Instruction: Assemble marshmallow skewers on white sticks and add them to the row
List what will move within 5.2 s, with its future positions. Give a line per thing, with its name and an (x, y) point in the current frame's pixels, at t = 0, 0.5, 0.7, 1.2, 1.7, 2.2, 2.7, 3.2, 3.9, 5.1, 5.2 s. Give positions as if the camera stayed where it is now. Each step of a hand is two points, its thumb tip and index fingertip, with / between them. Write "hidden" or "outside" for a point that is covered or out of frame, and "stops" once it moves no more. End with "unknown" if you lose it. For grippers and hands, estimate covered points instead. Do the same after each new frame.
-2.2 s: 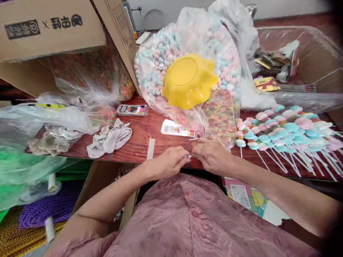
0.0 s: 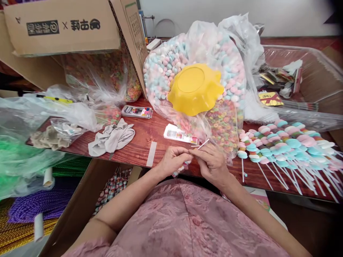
wrapped marshmallow skewer: (181, 167) (186, 161) (191, 157) (176, 185) (175, 170) (196, 141) (188, 173) (166, 173) hidden hidden hidden
pastel marshmallow skewer on white stick: hidden hidden hidden hidden hidden hidden hidden hidden (226, 155) (228, 169) (226, 166)
left hand: (194, 157)/(193, 160) (193, 154)/(190, 160) (197, 158)/(195, 163) (191, 190)/(192, 188) (184, 172)/(179, 165) (194, 138)/(197, 137) (188, 154)/(194, 157) (170, 176)/(170, 178) (182, 143)/(184, 141) (184, 140)/(182, 142) (184, 141)/(183, 141)
right hand: (200, 156)/(189, 153) (195, 158)/(194, 158) (195, 159)/(193, 160) (205, 192)/(193, 197) (194, 179)/(193, 182) (192, 158)/(194, 166) (194, 155)/(189, 155) (171, 175)/(175, 178) (236, 164)/(230, 162) (266, 184)/(257, 185) (265, 178)/(259, 183)

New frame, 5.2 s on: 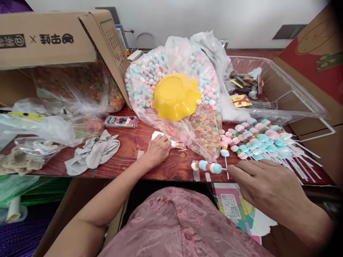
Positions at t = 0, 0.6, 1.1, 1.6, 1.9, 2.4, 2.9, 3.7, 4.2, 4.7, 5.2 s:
pastel marshmallow skewer on white stick: (208, 166) (281, 158) (262, 161) (271, 159) (251, 168) (228, 164) (216, 163) (214, 161) (205, 157) (218, 159) (218, 159)
left hand: (171, 147)/(170, 146) (217, 139)/(213, 141) (226, 139)/(230, 140) (221, 151)/(222, 152) (224, 146)/(227, 148) (221, 156)/(218, 149) (212, 153)/(214, 147) (208, 156)/(211, 152) (203, 150)/(205, 147) (103, 148)/(104, 151) (160, 142)/(160, 141)
right hand: (240, 174)/(236, 179) (308, 180)/(309, 177) (279, 178)/(279, 178) (283, 177)/(284, 176) (266, 186)/(267, 186) (244, 182)/(244, 180) (226, 183)/(221, 178) (228, 176)/(221, 170) (214, 172)/(214, 168) (223, 174)/(223, 169) (227, 175)/(228, 171)

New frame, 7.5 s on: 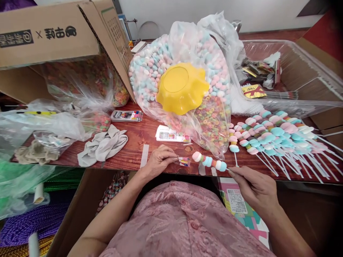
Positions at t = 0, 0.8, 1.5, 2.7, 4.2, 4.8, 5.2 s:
pastel marshmallow skewer on white stick: (211, 162) (202, 170) (196, 172) (189, 169) (211, 159) (201, 160) (196, 159)
clear printed candy sleeve: (182, 161) (182, 163) (179, 168) (164, 147) (187, 127) (181, 137) (176, 136)
left hand: (178, 159)/(179, 161) (179, 161)/(180, 163) (178, 161)/(178, 166) (182, 167)/(176, 165) (190, 125)/(189, 131) (180, 133)/(176, 135) (175, 133)/(175, 137)
right hand: (232, 174)/(227, 171) (222, 180)/(217, 177) (218, 178)/(212, 178) (207, 175)/(204, 179) (225, 173)/(223, 171) (217, 173)/(215, 171) (212, 173)/(209, 171)

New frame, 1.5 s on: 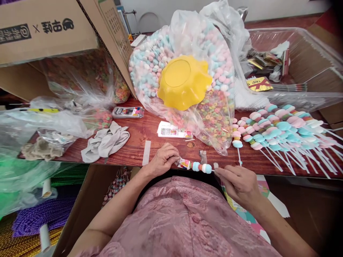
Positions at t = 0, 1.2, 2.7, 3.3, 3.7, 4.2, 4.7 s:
pastel marshmallow skewer on white stick: (198, 167) (191, 165) (214, 154) (203, 156) (199, 154) (207, 157) (210, 157)
clear printed candy sleeve: (181, 163) (165, 143) (189, 122) (182, 133) (178, 131) (179, 136) (178, 141)
left hand: (180, 157)/(180, 162) (184, 162)/(178, 161) (192, 121)/(191, 127) (181, 128)/(177, 131) (177, 129)/(176, 132) (174, 130)/(178, 135) (183, 132)/(178, 137)
right hand: (220, 173)/(215, 173) (209, 171)/(206, 174) (228, 168)/(225, 167) (220, 168)/(217, 167) (214, 168)/(211, 167) (224, 170)/(222, 169) (226, 171)/(224, 169)

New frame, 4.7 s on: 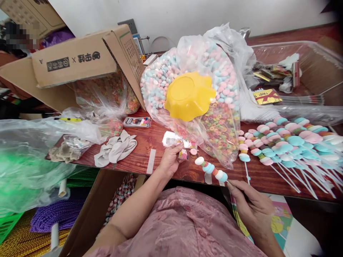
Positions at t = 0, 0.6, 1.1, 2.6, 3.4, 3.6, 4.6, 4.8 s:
pastel marshmallow skewer on white stick: (213, 170) (210, 157) (203, 154) (196, 151) (217, 151) (206, 151) (212, 155) (214, 156)
clear printed candy sleeve: (181, 151) (165, 149) (162, 152) (171, 155) (165, 150) (167, 150) (180, 159) (180, 159)
left hand: (186, 143)/(181, 147) (173, 153)/(171, 152) (177, 162)/(176, 159) (197, 155)/(196, 157) (170, 156)/(166, 152) (169, 154)/(169, 157) (176, 162)/(177, 165) (178, 162)/(176, 165)
right hand: (230, 186)/(228, 184) (233, 169)/(227, 165) (225, 155)/(223, 161) (206, 149)/(206, 153) (217, 171)/(217, 172) (208, 170)/(209, 171) (213, 173)/(214, 174) (214, 173)/(215, 174)

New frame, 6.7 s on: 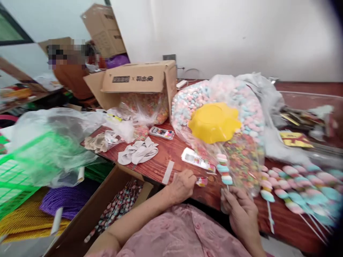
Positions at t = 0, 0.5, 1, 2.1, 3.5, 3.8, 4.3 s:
pastel marshmallow skewer on white stick: (224, 171) (204, 169) (202, 166) (230, 193) (229, 197) (228, 196) (226, 195)
clear printed candy sleeve: (200, 181) (197, 187) (201, 188) (202, 182) (212, 189) stops
left hand: (191, 182)/(192, 185) (191, 184)/(191, 188) (193, 187)/(191, 190) (197, 184)/(191, 185) (204, 196)/(209, 203) (204, 196)/(204, 201) (207, 198)/(200, 194)
right hand: (225, 192)/(225, 194) (206, 189)/(209, 190) (207, 187)/(207, 183) (257, 211)/(252, 208) (252, 216)/(245, 213) (251, 214)/(246, 212) (248, 211)/(242, 213)

